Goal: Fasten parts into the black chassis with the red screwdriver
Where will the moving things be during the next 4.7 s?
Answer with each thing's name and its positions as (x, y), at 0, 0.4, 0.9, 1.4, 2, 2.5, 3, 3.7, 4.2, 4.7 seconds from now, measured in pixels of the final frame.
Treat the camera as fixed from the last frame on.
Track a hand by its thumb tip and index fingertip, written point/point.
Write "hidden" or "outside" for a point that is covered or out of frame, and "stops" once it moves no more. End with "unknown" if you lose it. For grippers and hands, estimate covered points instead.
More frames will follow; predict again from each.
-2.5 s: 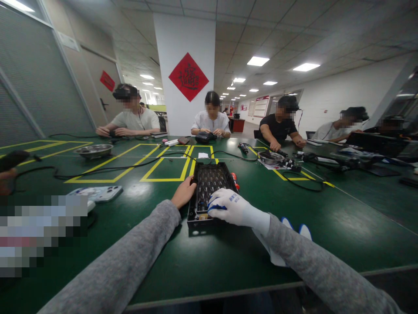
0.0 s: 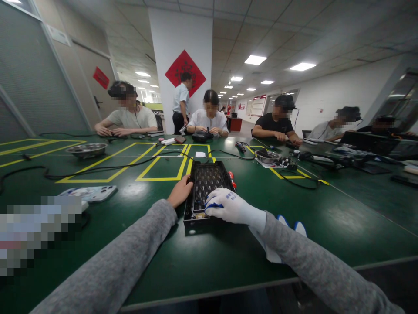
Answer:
left hand: (191, 183)/(192, 174) (191, 183)/(192, 174) (191, 183)/(192, 174) (191, 183)/(192, 174) (191, 183)/(192, 174) (191, 183)/(193, 175) (191, 182)/(193, 174) (193, 181)/(194, 172) (196, 181)/(199, 180) (194, 181)/(197, 180)
right hand: (208, 212)/(207, 214) (208, 213)/(207, 214) (208, 212)/(206, 213) (208, 212)/(206, 212) (207, 212)/(207, 213) (207, 214)/(208, 214) (219, 179)/(209, 177) (209, 189)/(209, 188) (209, 184)/(215, 184) (209, 189)/(211, 191)

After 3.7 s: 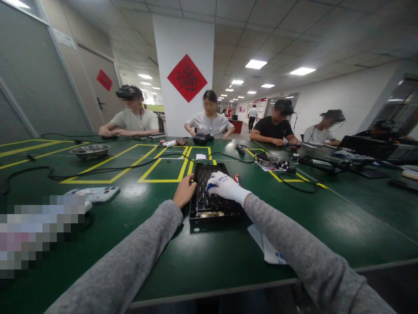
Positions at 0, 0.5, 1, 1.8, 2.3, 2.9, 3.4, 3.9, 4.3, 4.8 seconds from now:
left hand: (195, 183)/(196, 174) (198, 183)/(200, 182) (195, 183)/(198, 182) (199, 184)/(200, 182) (204, 185)/(204, 186) (203, 185)/(204, 186) (205, 185)/(205, 186) (198, 181)/(194, 185) stops
right hand: (210, 191)/(210, 190) (209, 186)/(216, 186) (210, 191)/(211, 193) (209, 186)/(209, 186) (208, 184)/(208, 183) (209, 182)/(205, 181) (209, 182)/(208, 183) (201, 209)/(204, 208) (202, 210)/(201, 211) (206, 208)/(200, 210)

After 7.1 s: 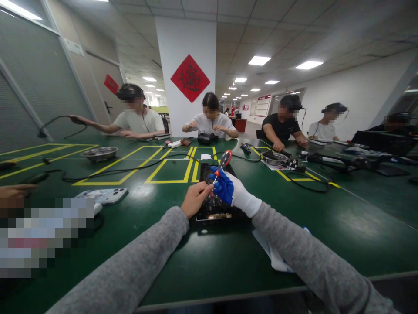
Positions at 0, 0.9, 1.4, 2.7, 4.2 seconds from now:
left hand: (212, 186)/(212, 195) (214, 190)/(215, 195) (214, 189)/(214, 197) (215, 196)/(214, 202) (215, 198)/(214, 203)

